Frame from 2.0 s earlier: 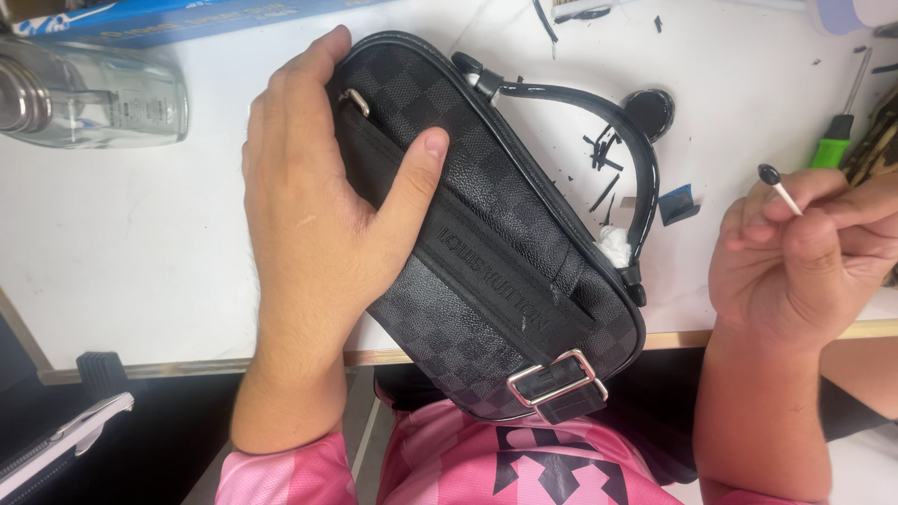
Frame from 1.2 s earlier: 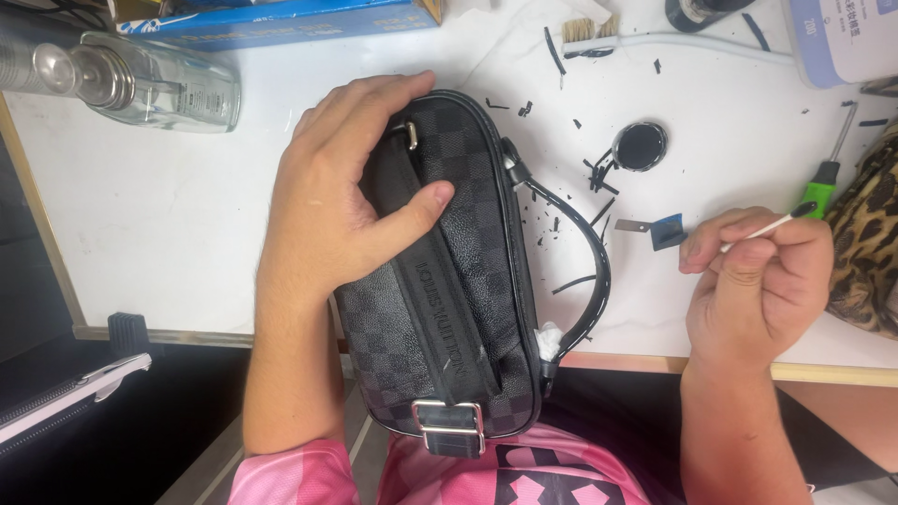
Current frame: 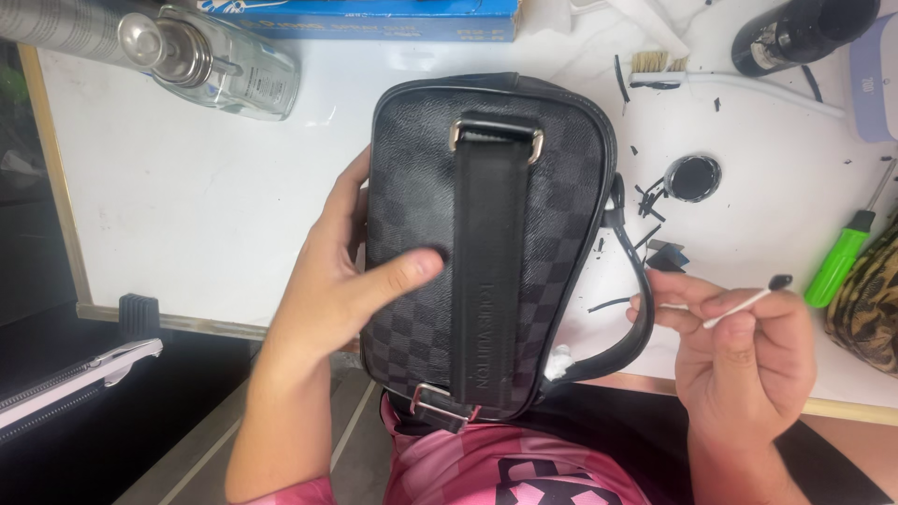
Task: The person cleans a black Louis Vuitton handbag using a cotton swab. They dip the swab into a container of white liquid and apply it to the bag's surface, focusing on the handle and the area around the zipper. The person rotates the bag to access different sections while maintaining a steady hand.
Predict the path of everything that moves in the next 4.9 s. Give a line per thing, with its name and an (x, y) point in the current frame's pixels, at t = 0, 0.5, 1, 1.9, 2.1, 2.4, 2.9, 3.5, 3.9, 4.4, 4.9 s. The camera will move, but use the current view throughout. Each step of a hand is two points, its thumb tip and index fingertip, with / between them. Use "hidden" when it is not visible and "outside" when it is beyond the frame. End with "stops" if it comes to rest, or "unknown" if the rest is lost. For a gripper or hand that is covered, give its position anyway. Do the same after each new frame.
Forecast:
black checkered handbag: (484, 250) (458, 246) (441, 250) (489, 230) (490, 228) (495, 228) stops
black-tipped cotton swab: (747, 303) (738, 381) (747, 377) (703, 268) (697, 274) (696, 275) (691, 276) (686, 279) (686, 276) (697, 280) (703, 289)
left hand: (434, 264)/(388, 153) (400, 131)/(429, 131) (406, 102)/(452, 117) (465, 149)/(457, 106) (469, 150)/(461, 104) (472, 151)/(461, 106) (473, 155)/(463, 113) stops
right hand: (745, 313)/(718, 316) (726, 386)/(697, 382) (731, 380)/(703, 375) (739, 245)/(745, 241) (731, 253)/(737, 247) (729, 258)/(737, 250) (720, 262)/(728, 251) (715, 268)/(724, 255) (717, 267)/(724, 257) (727, 271)/(746, 262) (730, 276)/(752, 266)

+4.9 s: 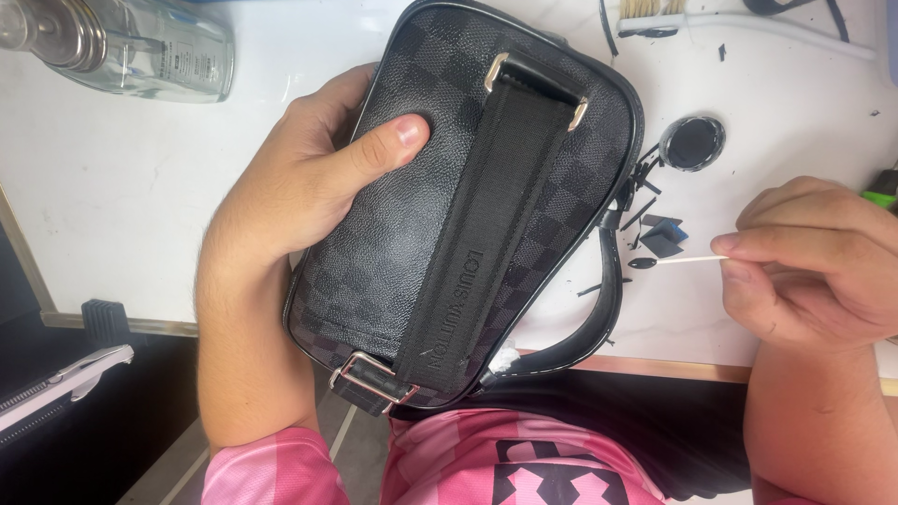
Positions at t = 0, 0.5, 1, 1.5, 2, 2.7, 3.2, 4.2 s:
black checkered handbag: (462, 206) (462, 207) (462, 207) (461, 206) (465, 200) (454, 195) (462, 193) (469, 240)
black-tipped cotton swab: (688, 260) (679, 253) (709, 253) (729, 261) (781, 197) (811, 186) (826, 201) (876, 125)
left hand: (419, 135)/(416, 80) (420, 137)/(417, 81) (420, 135)/(417, 83) (416, 135)/(414, 83) (414, 133)/(411, 74) (358, 92)/(403, 62) (359, 86)/(405, 62) (406, 71)/(443, 94)
right hand: (715, 244)/(738, 231) (715, 240)/(731, 228) (741, 247)/(756, 224) (741, 257)/(767, 242) (802, 202)/(810, 196) (824, 206)/(839, 207) (842, 215)/(851, 205) (841, 165)/(840, 154)

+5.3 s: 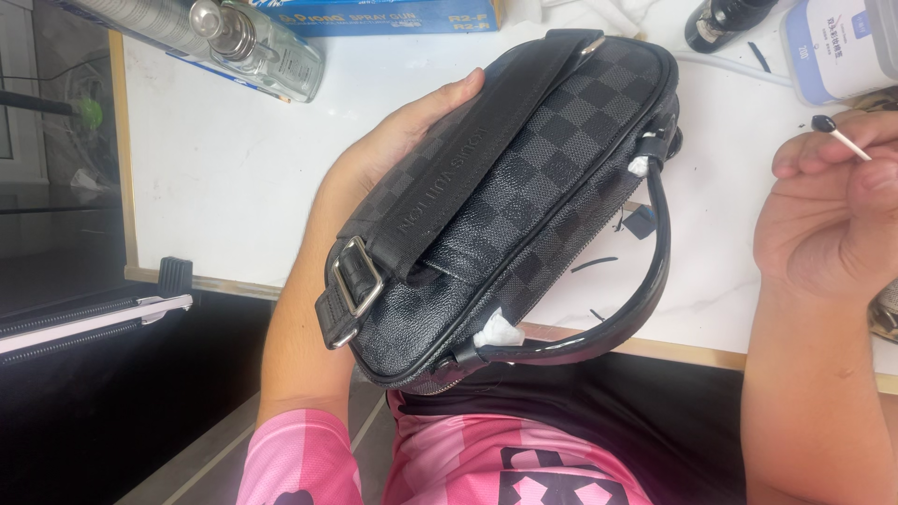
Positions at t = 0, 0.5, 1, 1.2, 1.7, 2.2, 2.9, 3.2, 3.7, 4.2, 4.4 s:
black checkered handbag: (501, 208) (501, 206) (504, 209) (503, 209) (482, 230) (497, 248) (498, 236) (501, 235) (464, 239) (470, 226) (469, 225)
black-tipped cotton swab: (846, 142) (847, 143) (851, 141) (859, 142) (754, 128) (718, 132) (722, 131) (718, 131) (708, 129) (681, 133) (674, 136)
left hand: (460, 74)/(520, 120) (459, 73)/(519, 108) (460, 56)/(484, 89) (462, 72)/(481, 98) (408, 113)/(450, 128) (386, 158)/(440, 128) (434, 96)/(478, 122) (437, 97)/(487, 115) (410, 117)/(446, 131) (423, 122)/(436, 122) (418, 118)/(439, 124)
right hand: (819, 162)/(814, 160) (813, 158)/(807, 157) (818, 148)/(809, 151) (823, 146)/(815, 149) (777, 142)/(780, 149) (740, 138)/(747, 143) (746, 137)/(755, 141) (743, 138)/(750, 143) (735, 138)/(738, 144) (700, 146)/(712, 153) (688, 153)/(704, 155)

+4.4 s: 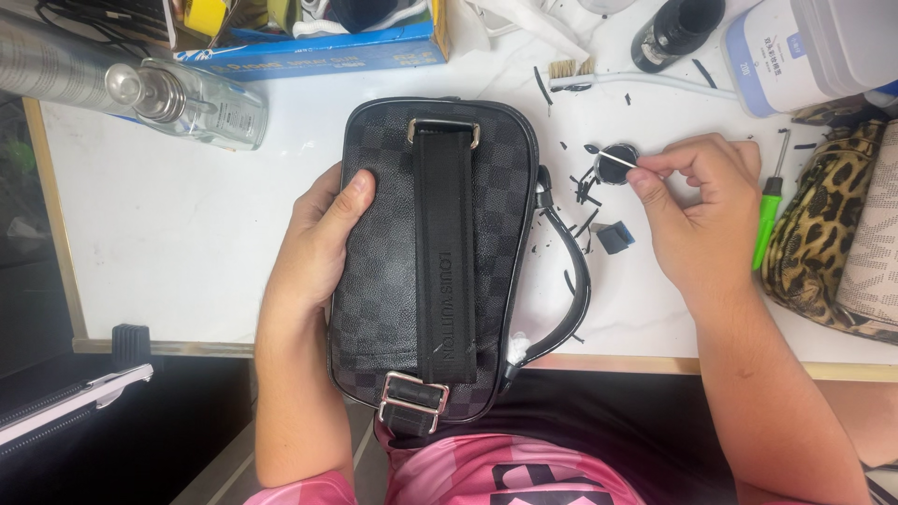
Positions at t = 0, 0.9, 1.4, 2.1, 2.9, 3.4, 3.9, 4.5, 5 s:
black checkered handbag: (432, 261) (431, 262) (438, 262) (449, 294) stops
black-tipped cotton swab: (616, 159) (639, 171) stops
plastic cotton swab box: (804, 50) (804, 50) (804, 50) (888, 52) outside outside outside outside outside
left hand: (365, 175)/(388, 169) (362, 181)/(382, 166) (379, 176)/(384, 167) (659, 194)/(709, 145) outside (764, 193)/(753, 190) (777, 153)/(777, 162) (795, 146)/(789, 152) outside
right hand: (630, 175)/(645, 176) (695, 147)/(705, 141) (842, 135)/outside (781, 120)/outside (762, 220)/outside (742, 235)/outside (784, 217)/outside (787, 205)/outside (816, 152)/outside

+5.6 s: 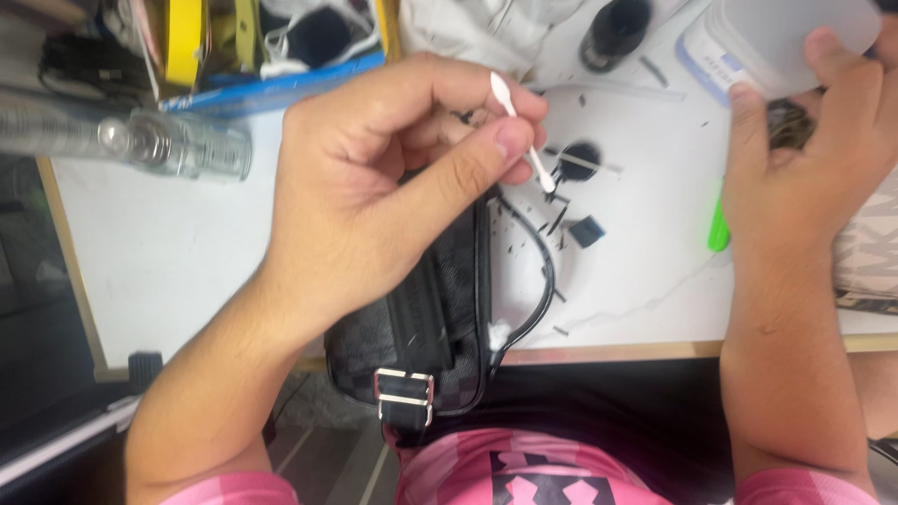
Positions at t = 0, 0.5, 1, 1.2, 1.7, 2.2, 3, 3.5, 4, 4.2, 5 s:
black checkered handbag: (414, 302) (414, 302) (414, 302) (414, 302) (414, 302) (391, 298) (393, 290) (391, 289) (388, 288) (387, 287) hidden
plastic cotton swab box: (772, 45) (691, 112) stops
white cotton swab: (522, 133) (566, 208) (601, 308) (626, 312) (669, 282) (673, 295) (619, 295) (595, 292) stops
left hand: (516, 137)/(524, 116) (543, 226)/(540, 200) (577, 322)/(571, 311) (556, 347)/(554, 294) (337, 331)/(322, 270) (390, 348)/(372, 297) (392, 353)/(383, 300) stops
right hand: (749, 117)/(805, 74) (743, 158)/(775, 139) (594, 299)/(638, 289) (620, 307)/(649, 300) (670, 293)/(681, 294) (688, 313)/(701, 314) (636, 301)/(663, 290) (605, 297)/(642, 287) stops

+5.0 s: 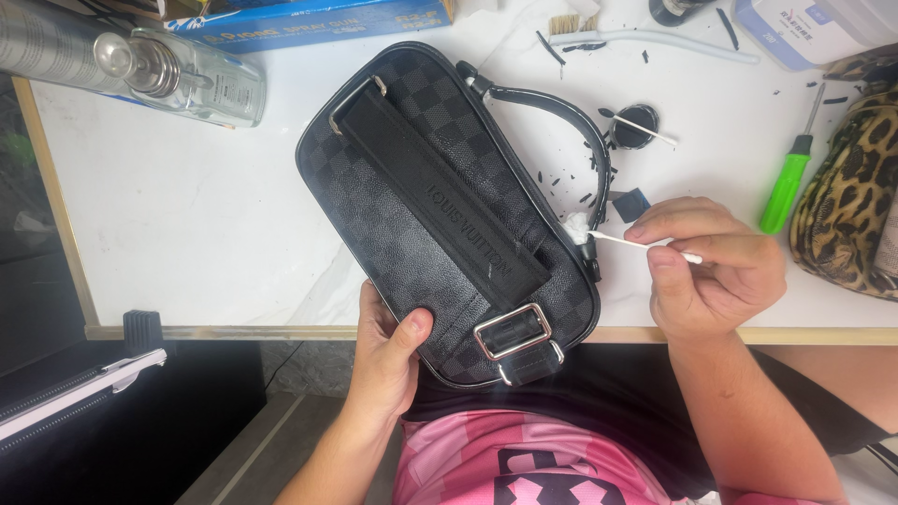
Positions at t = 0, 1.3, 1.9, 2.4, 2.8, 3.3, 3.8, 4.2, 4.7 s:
white cotton swab: (647, 245) (647, 247) (651, 246) (711, 235) (721, 247) (656, 228) (613, 229) stops
right hand: (656, 247)/(697, 243) (663, 245)/(683, 255) (690, 248)/(697, 266) (735, 240)/(750, 249) (700, 223)/(726, 226) (621, 230)/(628, 226) stops

